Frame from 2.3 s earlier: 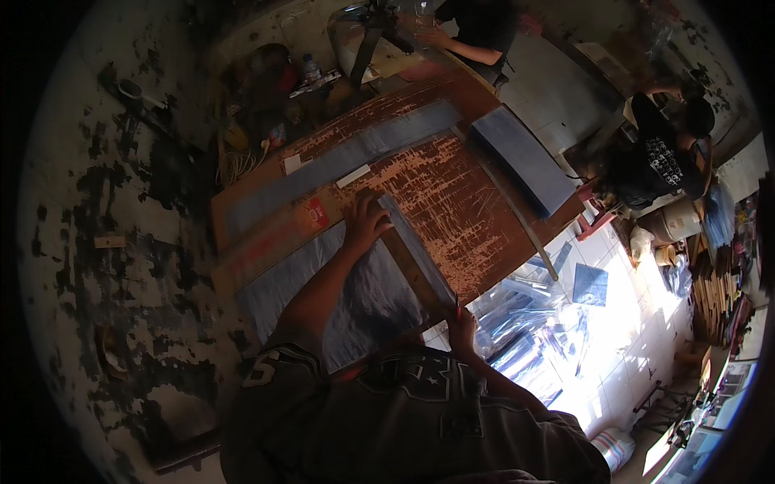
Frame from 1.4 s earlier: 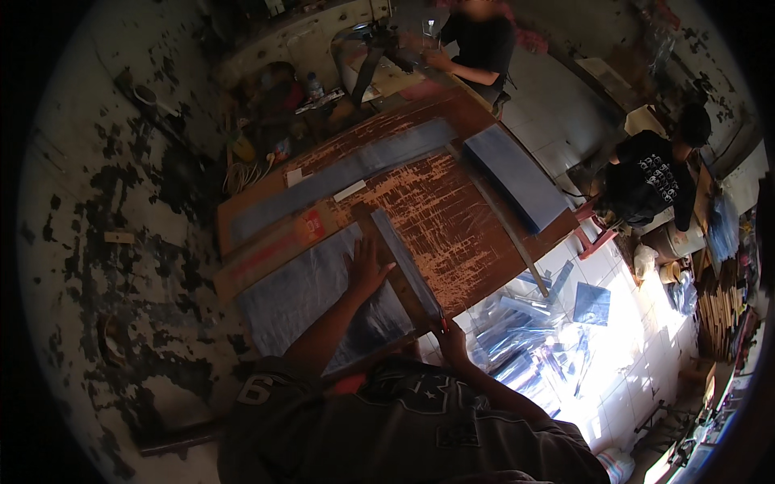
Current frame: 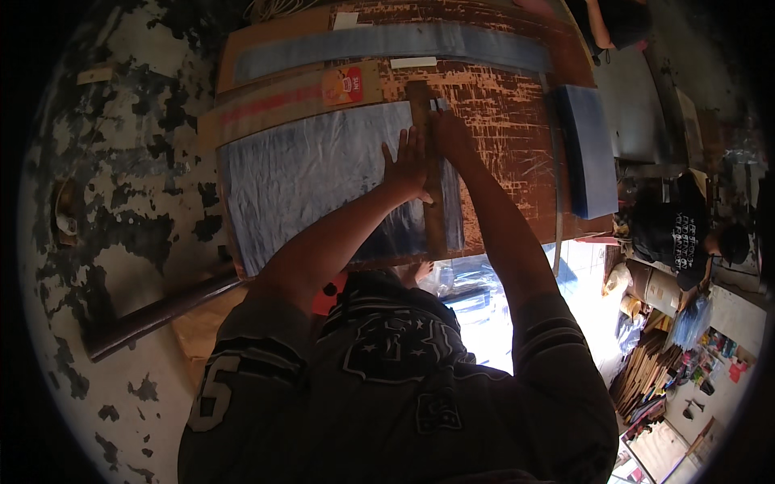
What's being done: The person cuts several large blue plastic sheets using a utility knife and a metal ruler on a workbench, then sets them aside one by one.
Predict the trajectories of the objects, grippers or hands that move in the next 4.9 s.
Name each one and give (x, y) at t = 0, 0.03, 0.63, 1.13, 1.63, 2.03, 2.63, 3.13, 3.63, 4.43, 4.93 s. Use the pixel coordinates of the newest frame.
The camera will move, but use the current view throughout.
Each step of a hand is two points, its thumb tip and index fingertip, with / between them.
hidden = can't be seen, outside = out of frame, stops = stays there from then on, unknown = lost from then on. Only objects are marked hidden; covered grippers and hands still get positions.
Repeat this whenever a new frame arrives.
red utility knife: (437, 108) (437, 108) (435, 114) (444, 227) (465, 228) (442, 103) (434, 123) (447, 261) (461, 170) (432, 114) (448, 260)
right hand: (434, 125)/(437, 121) (432, 120)/(438, 121) (432, 134)/(435, 129) (442, 241)/(443, 236) (460, 233)/(468, 235) (437, 117)/(438, 110) (428, 148)/(432, 139) (443, 271)/(448, 269) (456, 185)/(462, 190) (430, 138)/(433, 133) (444, 267)/(450, 268)

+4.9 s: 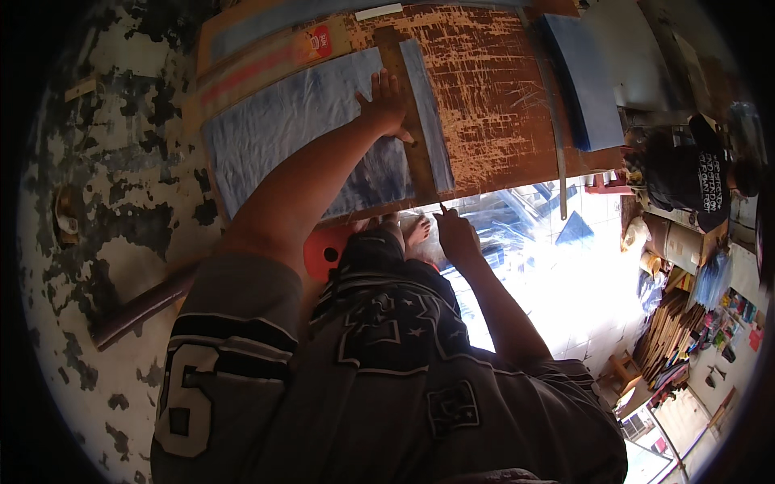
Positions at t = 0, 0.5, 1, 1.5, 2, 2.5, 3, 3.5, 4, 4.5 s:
red utility knife: (442, 208) (440, 119) (407, 52) (426, 110) (442, 208) (478, 212) (470, 171) (415, 59) (406, 56) (435, 176)
right hand: (437, 216)/(446, 216) (442, 133)/(450, 135) (403, 69)/(406, 65) (416, 134)/(421, 126) (436, 218)/(446, 219) (475, 229)/(478, 232) (471, 185)/(473, 186) (411, 73)/(420, 74) (400, 70)/(409, 71) (432, 183)/(439, 187)

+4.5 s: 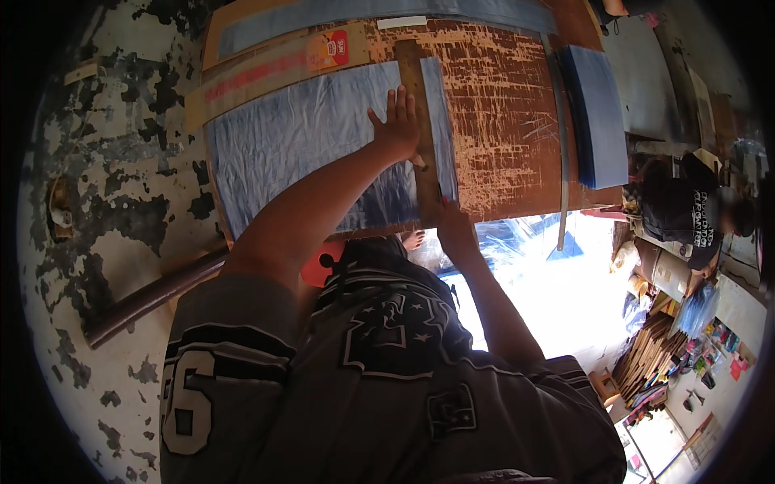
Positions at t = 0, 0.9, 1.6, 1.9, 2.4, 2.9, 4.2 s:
red utility knife: (442, 198) (431, 65) (436, 156) (448, 231) (449, 118) (428, 67) (440, 226)
right hand: (439, 206)/(444, 208) (425, 81)/(427, 80) (435, 175)/(436, 170) (446, 240)/(451, 245) (450, 134)/(457, 136) (421, 87)/(423, 81) (432, 235)/(442, 236)

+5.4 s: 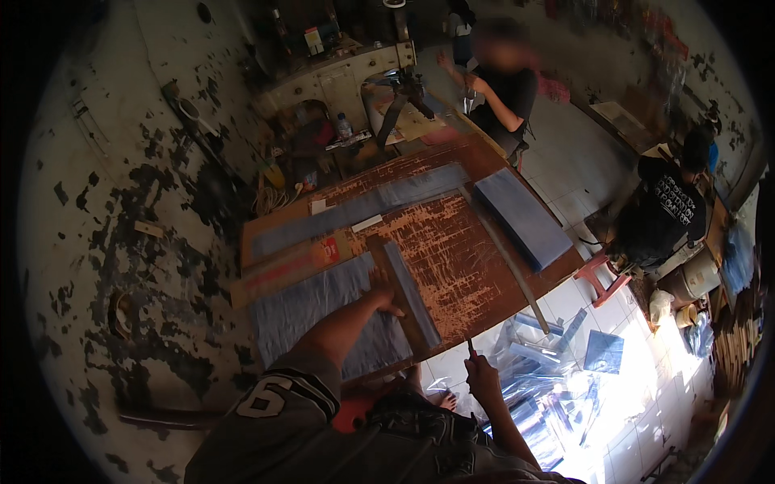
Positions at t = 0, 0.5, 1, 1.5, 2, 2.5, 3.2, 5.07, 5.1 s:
red utility knife: (471, 348) (474, 344) (453, 309) (395, 246) (391, 249) (397, 272) (434, 346) (391, 251) (391, 251)
right hand: (468, 362)/(473, 364) (473, 359)/(473, 353) (458, 323)/(459, 305) (401, 262)/(398, 242) (393, 267)/(391, 245) (402, 294)/(400, 269) (447, 368)/(435, 340) (392, 271)/(403, 258) (392, 270)/(402, 258)

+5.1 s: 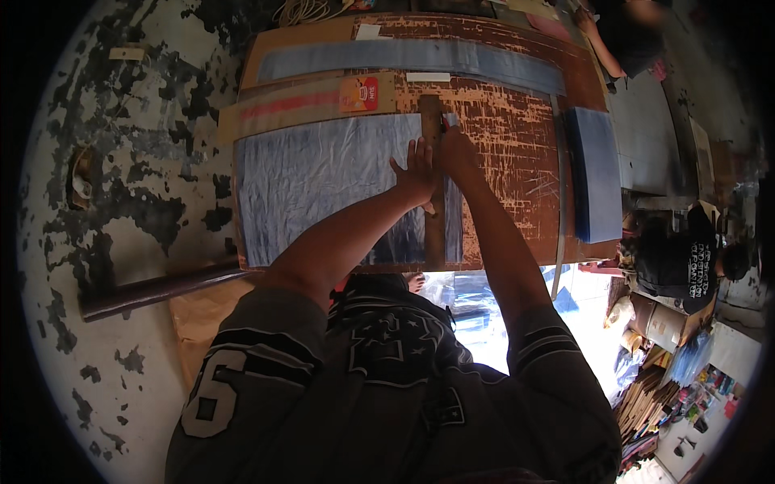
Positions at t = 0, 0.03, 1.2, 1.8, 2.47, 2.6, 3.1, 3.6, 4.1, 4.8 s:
red utility knife: (446, 123) (446, 124) (449, 271) (471, 232) (455, 124) (450, 123) (442, 124) (446, 186) (449, 246) (447, 122)
right hand: (438, 147)/(456, 137) (437, 147)/(455, 137) (453, 288)/(455, 284) (473, 252)/(478, 246) (449, 141)/(458, 141) (446, 135)/(457, 136) (434, 146)/(447, 142) (436, 204)/(451, 198) (453, 263)/(457, 258) (443, 136)/(454, 130)

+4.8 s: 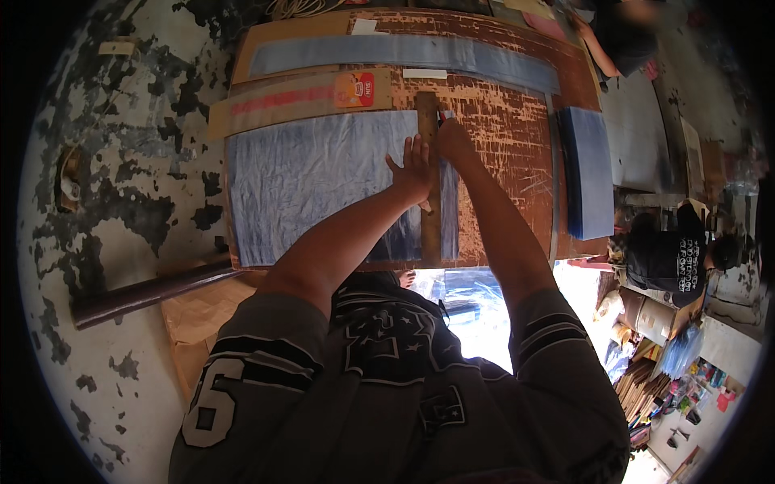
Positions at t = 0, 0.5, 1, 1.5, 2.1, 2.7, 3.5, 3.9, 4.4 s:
red utility knife: (442, 119) (446, 143) (445, 276) (480, 203) (463, 193) stops
left hand: (427, 208)/(422, 145) (430, 206)/(426, 144) (428, 206)/(424, 144) (436, 206)/(436, 143) (423, 203)/(419, 140) (424, 199)/(406, 133) (428, 185)/(399, 133) unknown
right hand: (438, 133)/(449, 127) (434, 162)/(449, 156) (448, 293)/(450, 287) (473, 211)/(480, 210) (447, 202)/(458, 201) stops

